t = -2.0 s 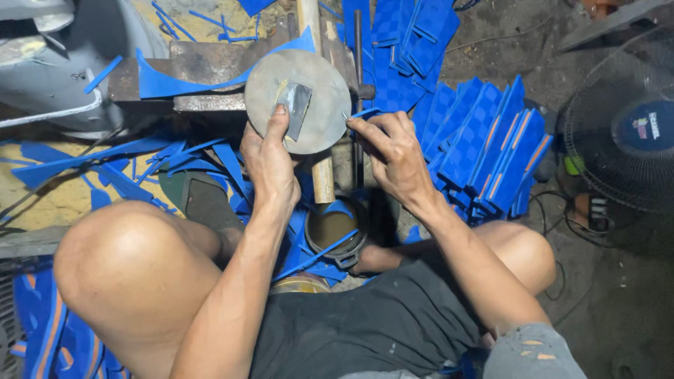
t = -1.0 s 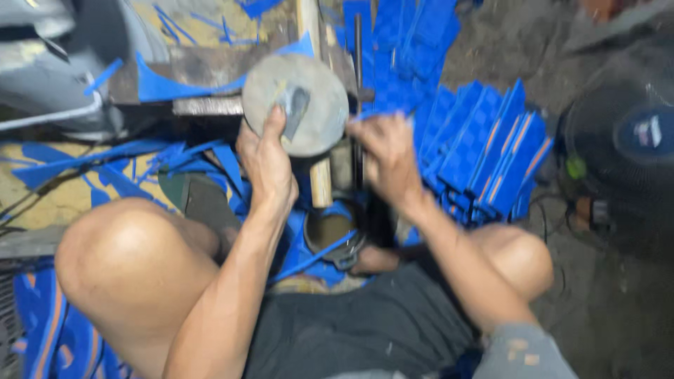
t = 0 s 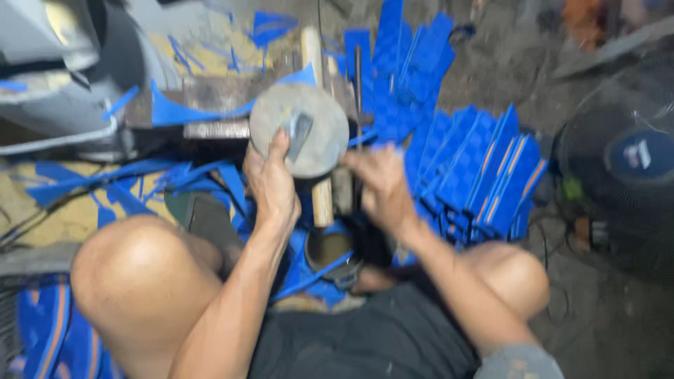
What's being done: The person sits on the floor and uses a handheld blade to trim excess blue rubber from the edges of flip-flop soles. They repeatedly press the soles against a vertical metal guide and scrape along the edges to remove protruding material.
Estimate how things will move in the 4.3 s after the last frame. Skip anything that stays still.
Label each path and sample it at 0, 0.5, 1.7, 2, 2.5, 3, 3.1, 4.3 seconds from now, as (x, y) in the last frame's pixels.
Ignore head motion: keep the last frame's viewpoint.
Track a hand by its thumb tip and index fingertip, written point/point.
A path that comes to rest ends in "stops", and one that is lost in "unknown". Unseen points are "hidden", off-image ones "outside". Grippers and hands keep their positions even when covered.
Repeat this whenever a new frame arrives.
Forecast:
round gray grinding disc: (299, 130) (296, 132) (296, 145) (292, 144) (288, 142) (286, 141) (286, 139) (292, 138)
small dark whetstone: (299, 135) (295, 138) (295, 152) (292, 151) (288, 149) (284, 148) (285, 146) (289, 144)
blue-handled curved knife: (350, 160) (345, 165) (353, 177) (342, 186) (341, 183) (342, 178) (338, 185) (371, 142)
left hand: (283, 131)/(280, 117) (277, 134)/(271, 120) (282, 150)/(278, 138) (277, 151)/(271, 137) (274, 147)/(268, 130) (270, 147)/(266, 131) (270, 145)/(265, 129) (280, 140)/(274, 125)
right hand: (367, 183)/(343, 162) (363, 185)/(338, 162) (352, 171)/(352, 169) (343, 168)/(347, 165) (342, 166)/(347, 162) (342, 168)/(346, 166) (340, 169)/(344, 167) (372, 135)/(374, 134)

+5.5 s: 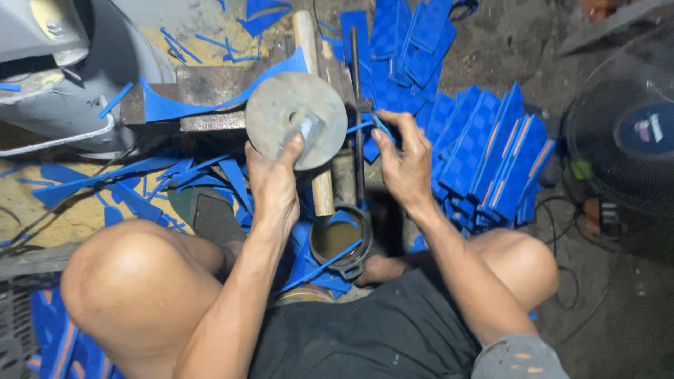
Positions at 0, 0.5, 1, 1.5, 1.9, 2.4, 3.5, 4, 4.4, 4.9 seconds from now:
round gray grinding disc: (296, 120) (294, 124) (292, 118) (289, 117) (288, 117) (288, 114) (277, 109) (278, 106) (281, 106) (281, 102)
small dark whetstone: (305, 134) (320, 150) (323, 146) (320, 146) (320, 145) (320, 143) (310, 137) (311, 137) stops
blue-handled curved knife: (380, 127) (347, 153) (346, 150) (347, 151) (343, 141) (346, 142) hidden (353, 202) (338, 128) (337, 127)
left hand: (302, 136)/(271, 116) (321, 149)/(254, 127) (312, 147)/(286, 120) (307, 144)/(283, 122) (307, 140)/(282, 120) (308, 140)/(283, 119) (295, 132)/(271, 111) (297, 133)/(265, 107) (301, 135)/(271, 112) (301, 131)/(268, 107)
right hand: (375, 134)/(379, 118) (356, 172)/(350, 149) (361, 171)/(349, 145) (359, 169)/(344, 147) (358, 171)/(343, 145) (359, 168)/(342, 142) (323, 239)/(325, 234) (356, 215)/(347, 197) (373, 155)/(337, 123) (358, 154)/(334, 123)

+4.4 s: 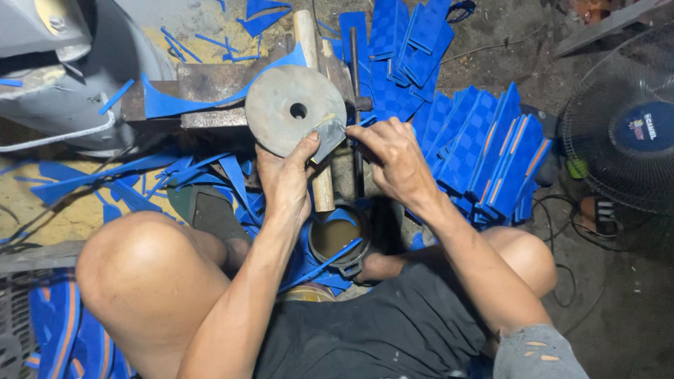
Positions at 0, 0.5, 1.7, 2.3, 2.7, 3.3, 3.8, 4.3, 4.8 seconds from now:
blue-handled curved knife: (350, 133) (349, 132) (382, 122) (361, 143) (356, 146) (357, 140) (365, 129) (353, 131) (366, 141)
left hand: (315, 139)/(286, 117) (315, 135)/(283, 112) (319, 130)/(283, 107) stops
right hand: (382, 158)/(349, 128) (368, 156)/(346, 128) (382, 126)/(379, 110) (356, 136)/(357, 138) (353, 130)/(355, 133) (353, 127)/(357, 131) (365, 116)/(369, 118) (366, 151)/(350, 127) (371, 127)/(366, 119)

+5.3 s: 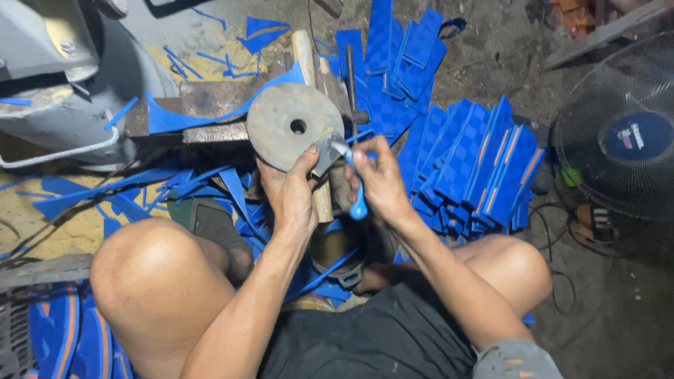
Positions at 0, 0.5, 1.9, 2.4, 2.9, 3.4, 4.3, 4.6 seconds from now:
round gray grinding disc: (296, 127) (296, 126) (189, 146) (210, 134) (192, 133) stops
small dark whetstone: (326, 154) (328, 154) (227, 165) (241, 158) (240, 178) (271, 260) hidden hidden
blue-handled curved knife: (354, 166) (357, 163) (398, 159) (394, 170) (400, 164) (444, 163) (534, 170) (533, 164)
blue flip-flop sole with orange stripe: hidden hidden (380, 144) (380, 144) (380, 144) (380, 144) (380, 144) (397, 150)
left hand: (313, 150)/(277, 135) (314, 148)/(280, 132) (207, 161)/(162, 154) (227, 142)/(191, 141) (225, 169)/(203, 175) (324, 255)/(320, 250) (376, 149)/(361, 159) (408, 156)/(405, 158)
right hand: (352, 154)/(352, 155) (353, 151)/(354, 156) (389, 157)/(391, 140) (387, 172)/(389, 155) (393, 167)/(396, 153) (433, 169)/(433, 158) (520, 166)/(518, 165) (518, 160)/(520, 159)

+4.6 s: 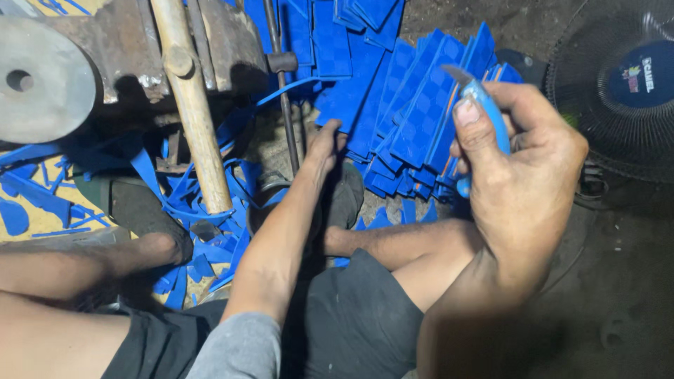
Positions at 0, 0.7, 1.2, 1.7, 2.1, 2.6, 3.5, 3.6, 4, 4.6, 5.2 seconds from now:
blue-handled curved knife: (483, 105) (390, 113) (221, 136) (167, 247) (157, 257) (118, 265) (109, 248) (113, 249) hidden hidden hidden
blue flip-flop sole with orange stripe: (353, 89) (329, 77) (239, 112) (174, 110) (171, 119) (179, 97) (181, 99) (180, 101) (178, 101) (167, 104) (170, 118)
left hand: (349, 98)/(347, 100) (289, 252)/(244, 171) (107, 139)/(200, 128) outside/(76, 130) outside/(82, 129) outside/(97, 95) outside/(81, 109) outside/(79, 111) (3, 119)/(68, 109) outside/(46, 140) outside/(46, 154)
right hand: (459, 100)/(467, 96) (350, 101)/(358, 111) (187, 141)/(203, 133) (115, 274)/(122, 208) (112, 256)/(111, 220) (152, 252)/(71, 229) (109, 215)/(80, 215) (110, 216)/(91, 220) (117, 233)/(117, 237) (162, 258)/(134, 231) (130, 218)/(130, 227)

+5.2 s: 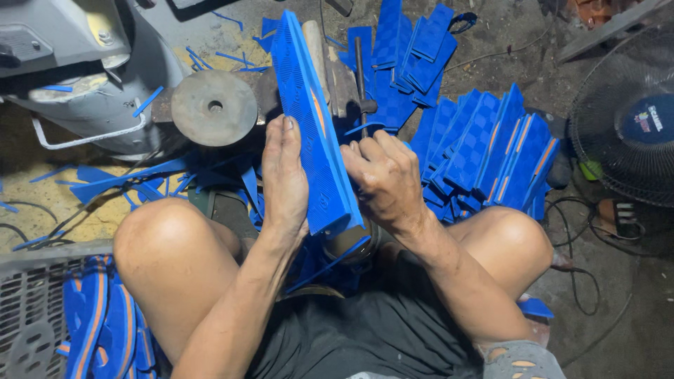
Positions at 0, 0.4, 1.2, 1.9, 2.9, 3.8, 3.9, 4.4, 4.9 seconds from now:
blue-handled curved knife: hidden hidden (353, 166) hidden (411, 96) (354, 166) (344, 173) (396, 125) (351, 185)
blue flip-flop sole with orange stripe: (315, 126) (326, 131) (333, 170) (340, 189) (342, 236) (235, 179) (244, 184) (286, 216) (212, 97)
long blue rubber offcut: hidden hidden hidden hidden (376, 236) (322, 214) hidden hidden hidden
left hand: (287, 121)/(308, 116) (299, 123)/(319, 115) (312, 131)/(330, 146) (321, 152)/(335, 153) (327, 189)/(344, 197) (204, 143)/(246, 153) (222, 150)/(258, 156) (276, 187)/(302, 181) (190, 132)/(254, 124)
right hand: (346, 155)/(349, 159) (349, 162)/(355, 151) (364, 175)/(360, 159) (372, 161)/(373, 148) (408, 110)/(402, 94) (332, 165)/(334, 174) (322, 178)/(318, 181) (375, 134)/(368, 112) (305, 193)/(322, 167)

